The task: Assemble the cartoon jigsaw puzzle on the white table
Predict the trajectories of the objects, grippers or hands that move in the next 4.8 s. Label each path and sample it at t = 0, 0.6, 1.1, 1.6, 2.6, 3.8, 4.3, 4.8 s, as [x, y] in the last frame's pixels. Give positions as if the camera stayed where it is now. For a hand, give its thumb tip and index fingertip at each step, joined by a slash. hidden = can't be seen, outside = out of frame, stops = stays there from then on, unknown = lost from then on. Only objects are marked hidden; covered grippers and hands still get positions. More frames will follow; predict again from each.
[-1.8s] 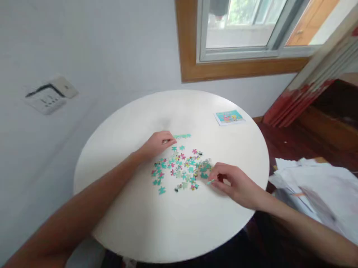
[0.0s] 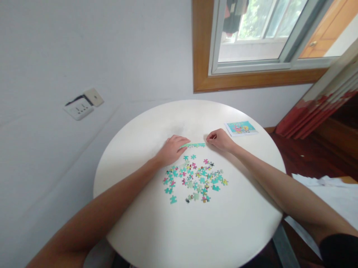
left hand: [187, 147]/[191, 143] [179, 147]/[180, 145] [176, 144]/[176, 142] [176, 148]/[176, 146] [174, 139]/[174, 140] [178, 144]/[178, 144] stops
right hand: [209, 140]/[208, 142] [206, 145]/[205, 145] [207, 143]/[206, 144] [207, 144]/[206, 145] [211, 139]/[206, 139] [209, 140]/[207, 141] [205, 162]/[204, 164] [204, 179]/[202, 178]

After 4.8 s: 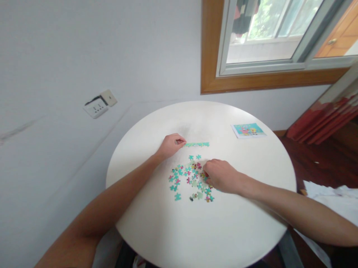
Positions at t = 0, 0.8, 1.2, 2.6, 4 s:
teal corner puzzle piece: [205, 175] [213, 137] [211, 137] [211, 142] [211, 142]
right hand: [209, 179]/[207, 178] [217, 141]/[215, 142] [213, 141]/[212, 140] stops

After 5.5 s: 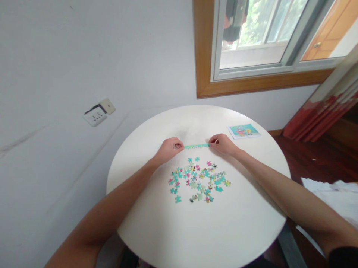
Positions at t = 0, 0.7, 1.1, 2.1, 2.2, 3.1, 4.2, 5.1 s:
pale green puzzle piece: hidden hidden [211, 171] [207, 166] [207, 157] [202, 148] stops
left hand: [183, 148]/[184, 149] [183, 148]/[183, 149] [183, 148]/[183, 148] [184, 149]/[185, 148] [184, 149]/[186, 147] [191, 153]/[197, 150] [191, 154]/[196, 149] [193, 155]/[198, 150]
right hand: [211, 145]/[209, 146] [217, 170]/[215, 173] [220, 174]/[216, 177] [215, 168]/[211, 170] [211, 158]/[208, 160] [204, 149]/[203, 150] [200, 151]/[199, 151] [207, 147]/[200, 148]

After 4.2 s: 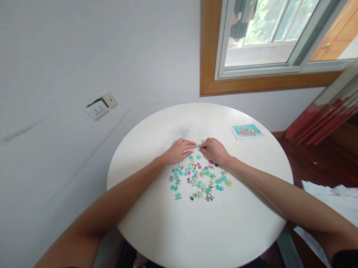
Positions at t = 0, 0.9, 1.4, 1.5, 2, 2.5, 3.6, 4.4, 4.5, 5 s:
left hand: [193, 152]/[198, 147] [195, 153]/[200, 148] [195, 153]/[201, 150] [195, 154]/[201, 149] [196, 154]/[201, 149] [192, 147]/[197, 141] [189, 145]/[192, 143] [189, 145]/[191, 146] stops
right hand: [202, 150]/[200, 150] [209, 145]/[202, 147] [212, 143]/[206, 143] [212, 142]/[206, 143] [213, 142]/[206, 142] [214, 140]/[208, 141] [210, 144]/[205, 145] [200, 187]/[202, 183] [201, 186]/[201, 182] [201, 185]/[197, 181]

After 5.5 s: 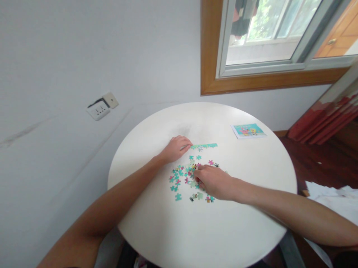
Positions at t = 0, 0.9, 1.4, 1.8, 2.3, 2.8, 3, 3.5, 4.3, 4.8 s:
teal patterned puzzle piece: [195, 175] [194, 176] [208, 140] [210, 140] [203, 148] stops
left hand: [190, 146]/[193, 147] [190, 147]/[193, 148] [193, 151]/[199, 148] [195, 156]/[201, 149] [196, 157]/[202, 149] [196, 157]/[202, 149] [196, 156]/[202, 149] stops
right hand: [201, 183]/[199, 183] [202, 181]/[200, 186] [210, 142]/[207, 143] [210, 143]/[208, 141] [205, 148]/[201, 149] [205, 147]/[204, 147] [206, 149]/[203, 150] [207, 148]/[203, 149] [212, 147]/[204, 149] [212, 146]/[205, 147]

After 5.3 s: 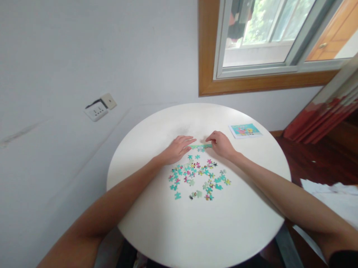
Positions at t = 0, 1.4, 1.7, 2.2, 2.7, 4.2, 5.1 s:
left hand: [191, 148]/[197, 141] [188, 146]/[189, 148] [186, 144]/[186, 146] [184, 149]/[184, 145] [186, 149]/[186, 146] [185, 147]/[186, 144] [184, 163]/[183, 163]
right hand: [214, 142]/[206, 142] [215, 141]/[209, 141] [218, 139]/[213, 138] [220, 145]/[218, 144] [216, 147]/[214, 144] stops

